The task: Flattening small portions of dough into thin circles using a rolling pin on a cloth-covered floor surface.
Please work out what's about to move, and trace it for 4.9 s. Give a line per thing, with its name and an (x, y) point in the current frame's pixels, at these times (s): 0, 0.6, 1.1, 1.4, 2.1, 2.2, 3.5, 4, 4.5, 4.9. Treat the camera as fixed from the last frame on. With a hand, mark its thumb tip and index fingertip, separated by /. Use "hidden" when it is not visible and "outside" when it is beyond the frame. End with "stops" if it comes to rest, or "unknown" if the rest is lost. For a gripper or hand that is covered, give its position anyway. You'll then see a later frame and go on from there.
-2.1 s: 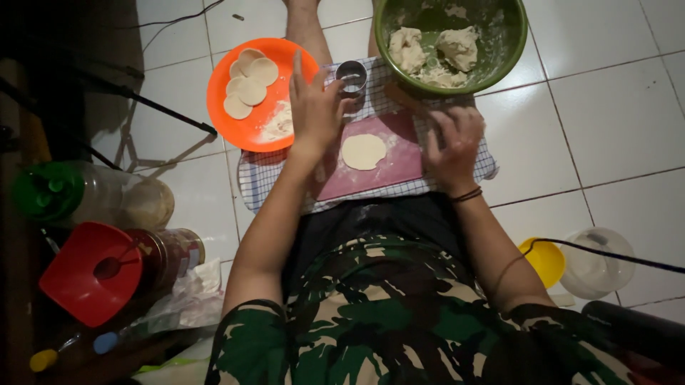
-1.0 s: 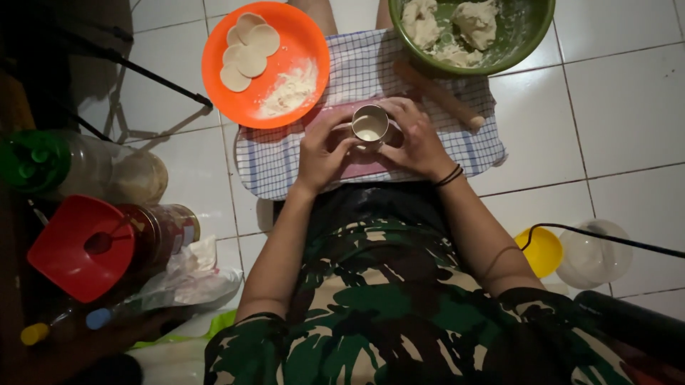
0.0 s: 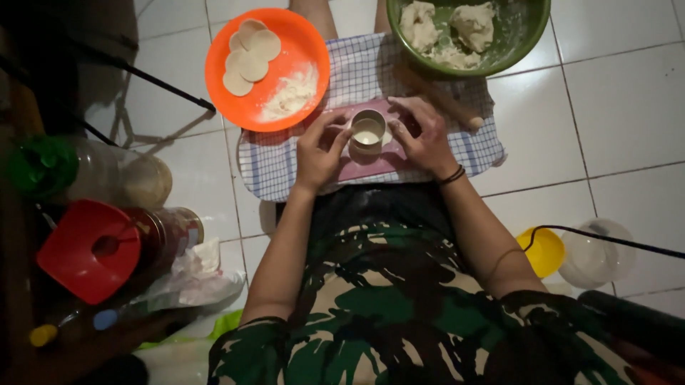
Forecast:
round metal dough cutter: (367, 129) (368, 123) (375, 113) (375, 113) (375, 113) (375, 113) (373, 122) (365, 126) (362, 125) (360, 129)
left hand: (352, 130)/(344, 112) (355, 127)/(351, 113) (356, 122)/(355, 108) (358, 124)/(355, 110) (353, 109)/(348, 120) (354, 106)/(349, 121) (366, 153)/(356, 109) (354, 149)/(355, 111) (359, 144)/(354, 114) (356, 141)/(353, 112)
right hand: (387, 122)/(389, 100) (406, 104)/(399, 104) (402, 108)/(399, 107) (407, 113)/(402, 113) (393, 109)/(404, 123) (387, 112)/(400, 125) (367, 142)/(366, 95) (370, 137)/(365, 115) (362, 135)/(365, 121) (366, 140)/(362, 125)

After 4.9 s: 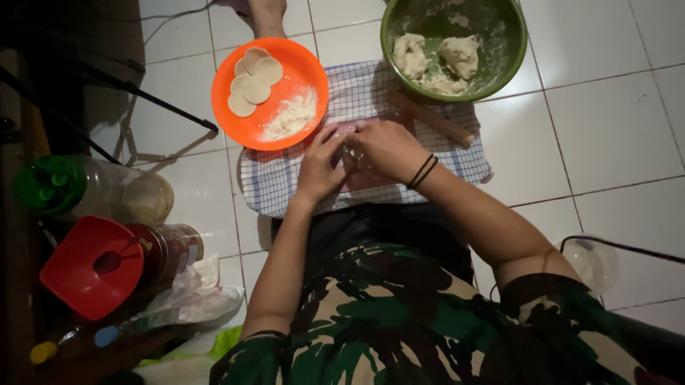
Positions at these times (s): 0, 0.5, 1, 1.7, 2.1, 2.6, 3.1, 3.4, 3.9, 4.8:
round metal dough cutter: (355, 151) (361, 147) (364, 143) (357, 92) stops
thin strip of dough trimmings: hidden hidden hidden hidden (379, 144) (381, 142) (380, 142) (380, 142) (377, 154) (375, 160)
left hand: (353, 161)/(349, 135) (350, 164)/(348, 138) (352, 165)/(351, 132) (362, 170)/(352, 134) (366, 167)/(357, 140) (367, 163)/(360, 147) (367, 164)/(360, 148) (367, 163)/(359, 149) (360, 162)/(355, 140) (360, 166)/(365, 166)
right hand: (362, 161)/(357, 146) (362, 173)/(350, 134) (366, 170)/(361, 113) (351, 117)/(358, 65) (379, 138)/(379, 124) (379, 145)/(378, 127) (381, 144)/(381, 136) (379, 139)/(383, 132) (383, 157)/(382, 153) (387, 160)/(392, 150)

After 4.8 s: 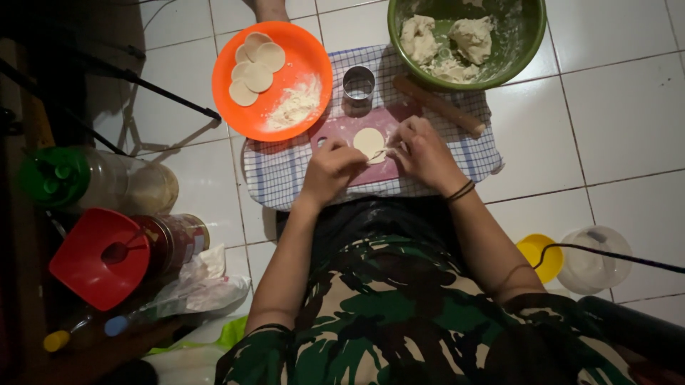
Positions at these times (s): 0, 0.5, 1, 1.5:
left hand: (363, 162)/(368, 163) (378, 171)/(382, 163) (374, 166)/(381, 163) (368, 154)/(365, 151)
right hand: (391, 156)/(396, 146) (398, 164)/(396, 157) (396, 167)/(391, 159) (394, 156)/(394, 169)

